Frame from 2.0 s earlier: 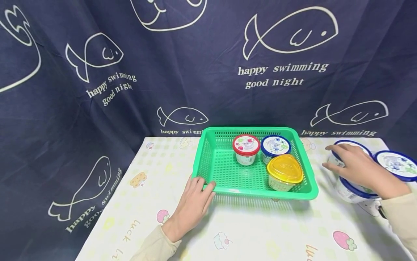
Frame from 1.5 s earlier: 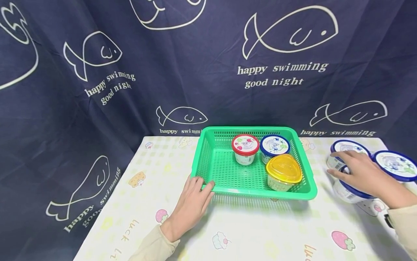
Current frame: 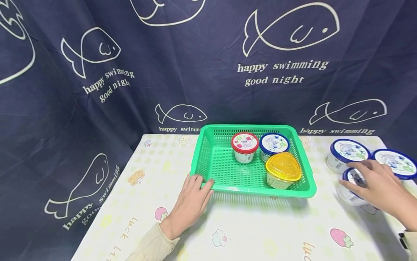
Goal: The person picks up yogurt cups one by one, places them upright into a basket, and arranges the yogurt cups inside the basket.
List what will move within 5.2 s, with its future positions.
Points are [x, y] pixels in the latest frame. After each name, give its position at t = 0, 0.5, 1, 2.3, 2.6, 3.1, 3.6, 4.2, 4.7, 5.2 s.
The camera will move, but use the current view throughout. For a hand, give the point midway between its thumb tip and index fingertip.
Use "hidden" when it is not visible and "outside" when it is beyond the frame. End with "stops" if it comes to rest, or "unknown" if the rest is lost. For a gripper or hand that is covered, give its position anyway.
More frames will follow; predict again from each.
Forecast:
white yogurt cup with blue-rimmed lid: [356, 186] [356, 186] [353, 184] [331, 154] [320, 146] [303, 136] [287, 133] [267, 139] [257, 149] [252, 156]
right hand: [348, 175] [348, 176] [345, 173] [322, 145] [311, 139] [295, 132] [279, 129] [259, 136] [247, 147] [243, 154]

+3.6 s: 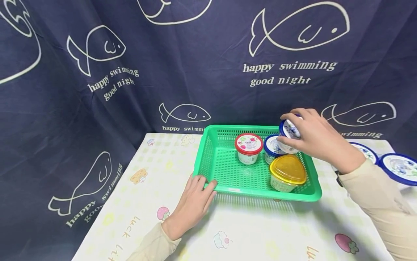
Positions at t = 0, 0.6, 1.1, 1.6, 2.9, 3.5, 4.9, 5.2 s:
white yogurt cup with blue-rimmed lid: [293, 135] [272, 141] [261, 150] [256, 158] [250, 171] [248, 173] [252, 174] [252, 174]
right hand: [285, 131] [264, 137] [251, 148] [247, 156] [240, 170] [244, 172] [268, 161] [280, 155]

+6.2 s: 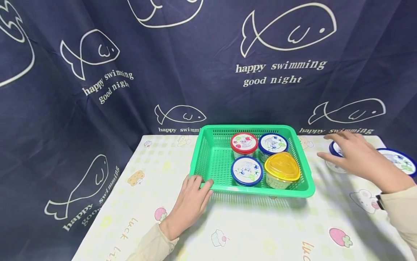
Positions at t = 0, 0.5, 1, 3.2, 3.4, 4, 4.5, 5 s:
white yogurt cup with blue-rimmed lid: [393, 165] [393, 165] [383, 166] hidden [385, 170] [381, 161] [369, 157] [357, 151]
right hand: [328, 146] [352, 148] [368, 152] unknown

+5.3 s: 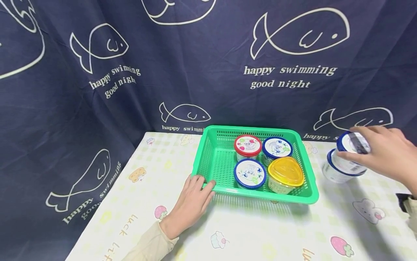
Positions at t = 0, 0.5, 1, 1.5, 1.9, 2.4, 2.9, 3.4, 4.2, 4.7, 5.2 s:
white yogurt cup with blue-rimmed lid: [352, 152] [322, 139] [297, 134] [271, 132] [250, 130] [228, 135] [219, 137] [219, 141] [220, 147] stops
right hand: [350, 141] [320, 130] [294, 128] [269, 125] [247, 123] [225, 130] [215, 131] [214, 137] [214, 143] [229, 136] [247, 136]

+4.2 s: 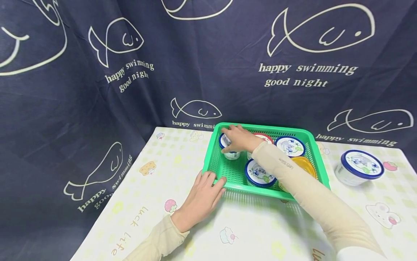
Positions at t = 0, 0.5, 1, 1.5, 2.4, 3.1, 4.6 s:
right hand: [225, 141] [241, 134] [259, 134] [281, 140] [310, 145] [330, 148] [352, 156]

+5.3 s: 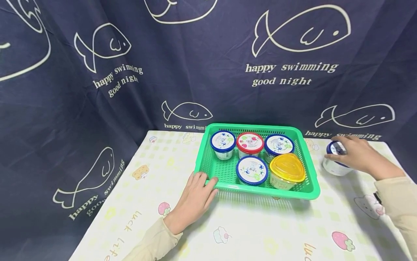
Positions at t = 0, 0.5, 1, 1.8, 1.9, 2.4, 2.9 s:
white yogurt cup with blue-rimmed lid: [339, 157] [334, 145] [316, 134] [276, 128] [271, 129] [249, 133] [227, 144]
right hand: [335, 148] [327, 135] [310, 126] [270, 122] [265, 123] [244, 129] [221, 141]

